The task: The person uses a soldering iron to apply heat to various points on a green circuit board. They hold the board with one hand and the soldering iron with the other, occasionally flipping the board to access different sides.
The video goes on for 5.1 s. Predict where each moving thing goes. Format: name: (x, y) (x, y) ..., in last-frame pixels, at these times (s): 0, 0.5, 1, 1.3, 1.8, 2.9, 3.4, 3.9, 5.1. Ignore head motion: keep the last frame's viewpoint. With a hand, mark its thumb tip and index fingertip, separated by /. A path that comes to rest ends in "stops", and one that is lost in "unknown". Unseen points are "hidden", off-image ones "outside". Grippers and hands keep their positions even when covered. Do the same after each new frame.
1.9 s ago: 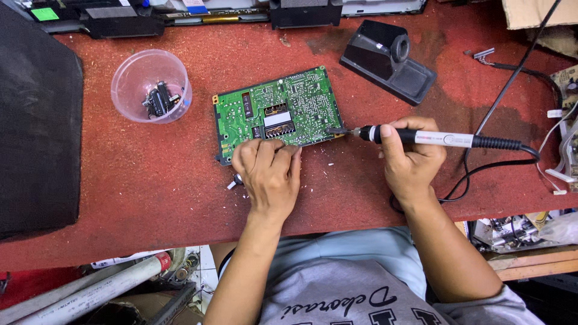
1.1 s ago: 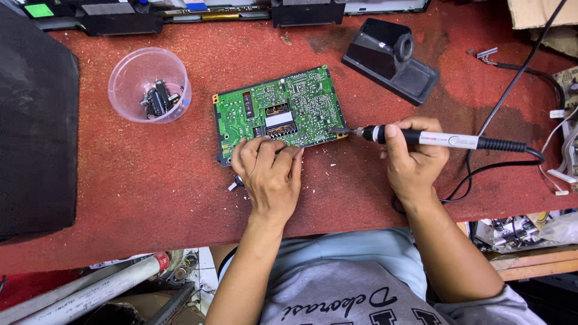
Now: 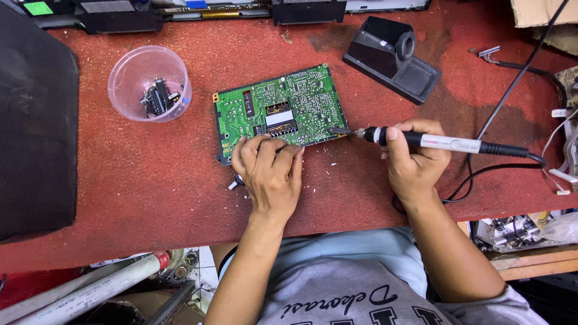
green circuit board: (279, 114) (280, 114) (269, 114) (271, 101) (280, 96) (265, 116) stops
black and white soldering iron: (429, 141) (430, 143) (448, 130) (460, 120) (452, 119) (433, 137) (415, 144) (410, 145) (409, 145)
left hand: (299, 149)/(297, 152) (301, 147)/(298, 152) (286, 141)/(285, 139) (282, 113)/(280, 110) (291, 89)/(285, 90) (311, 183)/(310, 171) (288, 172)/(277, 156) (275, 155)/(267, 152) (275, 154)/(272, 154)
right hand: (395, 127)/(403, 129) (394, 129)/(404, 132) (427, 115)/(428, 114) (451, 107)/(448, 111) (422, 106)/(434, 100) (394, 127)/(406, 128) (373, 138)/(386, 134) (368, 138)/(380, 134) (369, 138)/(379, 132)

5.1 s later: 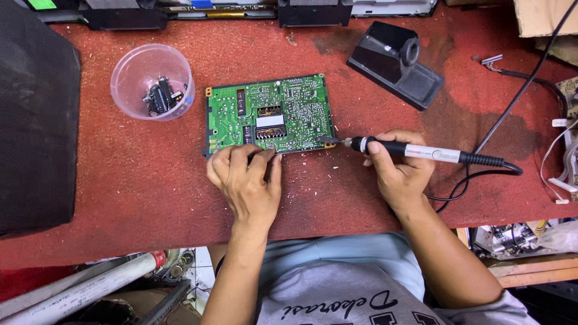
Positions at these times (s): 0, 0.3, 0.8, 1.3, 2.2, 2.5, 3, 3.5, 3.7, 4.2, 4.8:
black and white soldering iron: (412, 151) (411, 151) (414, 150) (414, 147) (406, 159) (402, 165) (406, 164) (415, 151) (408, 164) (396, 183) (394, 185)
right hand: (372, 143)/(382, 136) (370, 143)/(380, 136) (376, 142)/(386, 137) (375, 139)/(386, 135) (367, 150)/(379, 144) (362, 154)/(379, 149) (366, 153)/(380, 148) (374, 143)/(384, 140) (367, 152)/(381, 148) (357, 168)/(372, 161) (356, 168)/(371, 163)

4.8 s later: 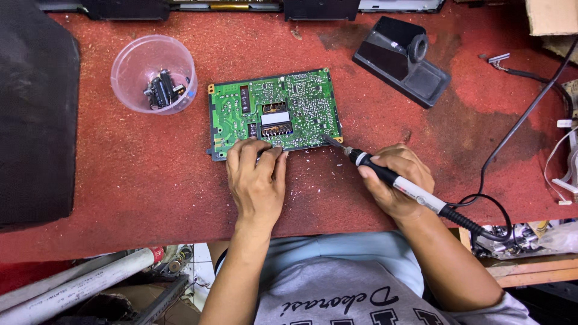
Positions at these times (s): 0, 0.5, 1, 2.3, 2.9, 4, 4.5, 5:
green circuit board: (275, 114) (275, 114) (275, 113) (274, 114) (276, 115) (254, 101) (246, 86) (246, 87)
black and white soldering iron: (400, 183) (405, 180) (399, 185) (419, 149) (417, 120) (359, 130) stops
left hand: (285, 152)/(280, 152) (286, 153)/(280, 151) (286, 152)/(281, 152) (286, 153)/(281, 151) (320, 193)/(303, 166) (293, 130)/(291, 119) (298, 111)/(305, 114) (299, 111)/(305, 115)
right hand: (361, 165)/(377, 161) (366, 164)/(381, 159) (359, 167)/(375, 162) (375, 142)/(385, 140) (391, 113)/(394, 115) (326, 113)/(328, 105) (323, 107)/(329, 100) (323, 109)/(328, 99)

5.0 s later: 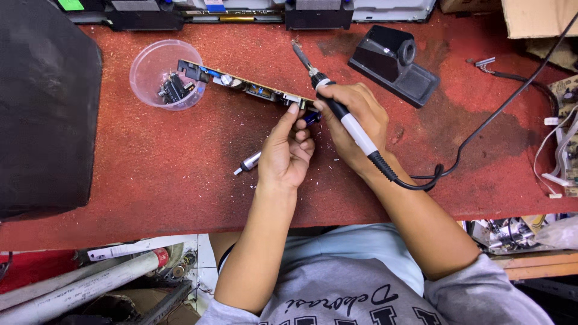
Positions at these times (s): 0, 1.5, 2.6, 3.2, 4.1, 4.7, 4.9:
green circuit board: (249, 88) (272, 112) (274, 113) (274, 113) (268, 115) stops
black and white soldering iron: (345, 116) (420, 100) (412, 101) (408, 102) (417, 110) (390, 128) (358, 142)
left hand: (297, 107)/(302, 111) (309, 141)/(308, 147) (310, 140)/(311, 145) (310, 140)/(312, 144) (303, 142)/(302, 146) (306, 137)/(304, 143) (307, 136)/(304, 142)
right hand: (316, 100)/(319, 90) (380, 96)/(378, 101) (369, 94)/(371, 96) (365, 95)/(369, 97) (376, 104)/(377, 102) (345, 120)/(357, 105) (325, 131)/(330, 115)

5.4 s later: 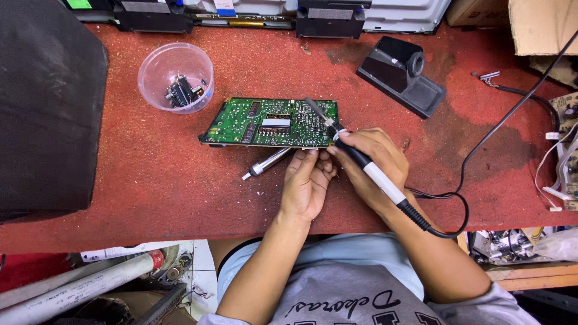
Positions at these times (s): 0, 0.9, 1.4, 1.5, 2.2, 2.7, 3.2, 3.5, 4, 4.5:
green circuit board: (275, 123) (266, 94) (267, 93) (264, 98) (280, 121) stops
black and white soldering iron: (368, 165) (382, 118) (383, 114) (380, 123) (428, 154) (431, 124) (422, 127) (422, 130) (421, 137) (420, 137)
left hand: (316, 147)/(315, 151) (313, 115)/(323, 122) (317, 114)/(327, 117) (315, 120)/(325, 125) (317, 149)/(321, 153) (317, 148)/(316, 156) stops
right hand: (332, 148)/(339, 136) (342, 106)/(361, 85) (343, 98)/(364, 76) (340, 108)/(362, 86) (390, 137)/(396, 127) (389, 119)/(387, 119) (374, 119)/(375, 119) (375, 123)/(377, 123) (374, 128)/(376, 128) (373, 128)/(375, 127)

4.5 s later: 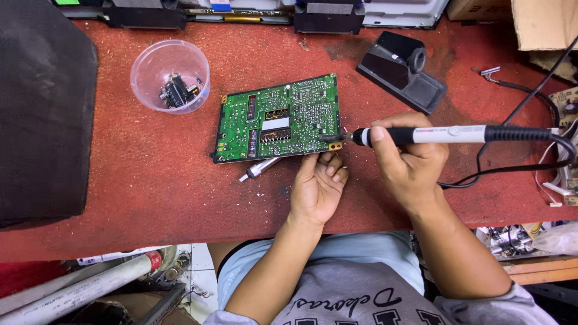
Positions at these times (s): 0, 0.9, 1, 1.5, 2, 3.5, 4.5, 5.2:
green circuit board: (277, 120) (277, 120) (278, 120) (277, 120) (276, 122) (288, 89) (288, 98) (289, 130)
black and white soldering iron: (424, 135) (427, 142) (424, 144) (417, 154) (361, 160) (406, 115) (404, 121) (395, 160)
left hand: (316, 146)/(317, 156) (316, 146)/(316, 157) (317, 146)/(316, 157) (317, 146)/(316, 156) (314, 146)/(321, 155) (339, 116)/(337, 114) (332, 128)/(333, 126) (328, 153)/(328, 157)
right hand: (376, 127)/(378, 126) (381, 133)/(383, 131) (379, 135)/(381, 132) (366, 143)/(371, 135) (332, 151)/(336, 134) (361, 108)/(381, 90) (355, 114)/(377, 96) (350, 150)/(370, 134)

